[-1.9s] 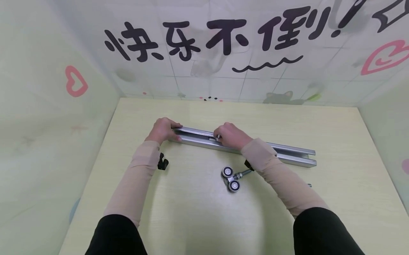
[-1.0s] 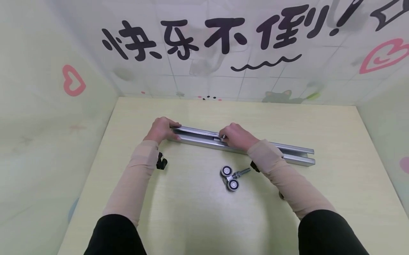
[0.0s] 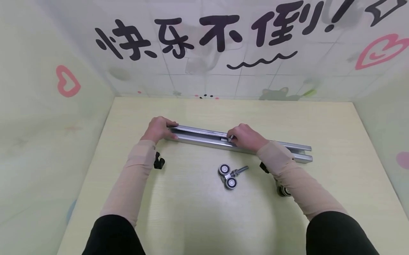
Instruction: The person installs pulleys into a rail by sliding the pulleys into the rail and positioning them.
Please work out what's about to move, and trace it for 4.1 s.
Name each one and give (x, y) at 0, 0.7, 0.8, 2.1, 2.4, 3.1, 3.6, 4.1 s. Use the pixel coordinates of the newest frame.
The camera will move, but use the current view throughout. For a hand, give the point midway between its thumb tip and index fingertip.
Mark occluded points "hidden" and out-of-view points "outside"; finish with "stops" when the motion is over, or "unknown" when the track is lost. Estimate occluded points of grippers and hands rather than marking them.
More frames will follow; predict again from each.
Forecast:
metal four-wheel pulley with bolt: (229, 139) (239, 141) (240, 141) (257, 144) (262, 145) (268, 146) (274, 147) (281, 148)
right hand: (223, 139) (233, 141) (235, 141) (253, 144) (258, 145) (265, 146) (270, 147) (279, 149)

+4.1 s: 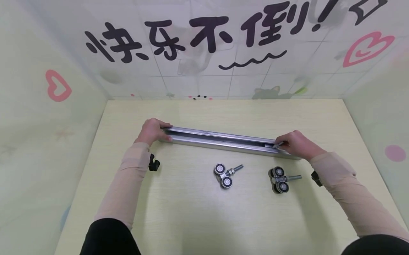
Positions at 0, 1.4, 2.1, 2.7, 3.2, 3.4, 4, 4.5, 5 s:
metal four-wheel pulley with bolt: (275, 146) (289, 147) (293, 146) stops
right hand: (272, 147) (287, 148) (287, 144) (282, 148) stops

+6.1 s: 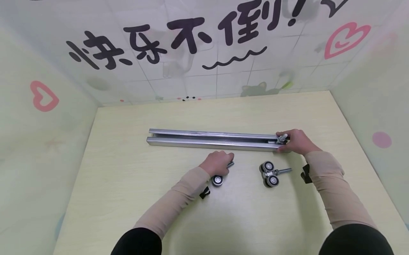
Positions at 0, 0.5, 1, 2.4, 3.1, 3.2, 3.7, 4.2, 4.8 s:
metal four-wheel pulley with bolt: (217, 174) (216, 175) (215, 175) (208, 180) (207, 180) (207, 180) (202, 174) stops
left hand: (221, 166) (223, 165) (223, 164) (200, 176) (200, 176) (199, 175) (195, 173) stops

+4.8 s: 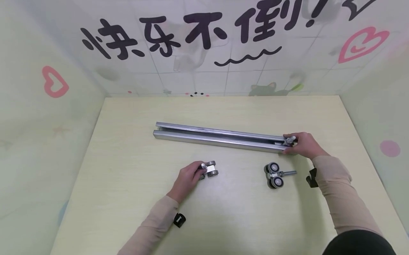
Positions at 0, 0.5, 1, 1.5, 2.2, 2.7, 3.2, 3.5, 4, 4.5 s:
metal four-wheel pulley with bolt: (207, 169) (197, 163) (176, 158) (160, 153) (147, 149) (141, 145) (137, 140) (137, 137) (139, 132) (144, 129)
left hand: (200, 168) (187, 159) (167, 153) (150, 148) (137, 143) (130, 139) (127, 134) (127, 131) (129, 126) (135, 122)

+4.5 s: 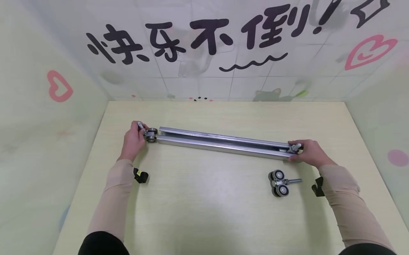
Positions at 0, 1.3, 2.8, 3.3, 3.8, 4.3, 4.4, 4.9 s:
metal four-wheel pulley with bolt: (147, 134) (156, 132) (167, 132) (171, 132) stops
left hand: (138, 127) (150, 127) (161, 129) (165, 129) (167, 129) (168, 132) (168, 133) (168, 135)

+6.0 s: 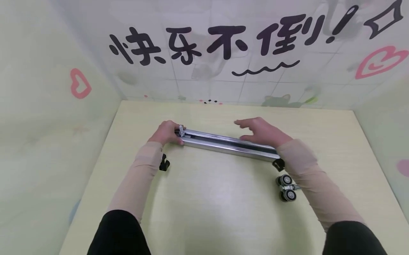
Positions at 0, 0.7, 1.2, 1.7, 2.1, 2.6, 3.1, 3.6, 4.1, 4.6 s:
metal four-wheel pulley with bolt: (181, 132) (181, 132) (181, 133) (181, 133) (181, 133) (182, 134) (188, 135) (195, 136) (204, 138) (212, 139)
right hand: (231, 130) (181, 129) (174, 132) (174, 132) (174, 132) (175, 132) (182, 132) (190, 133) (198, 135) (207, 137)

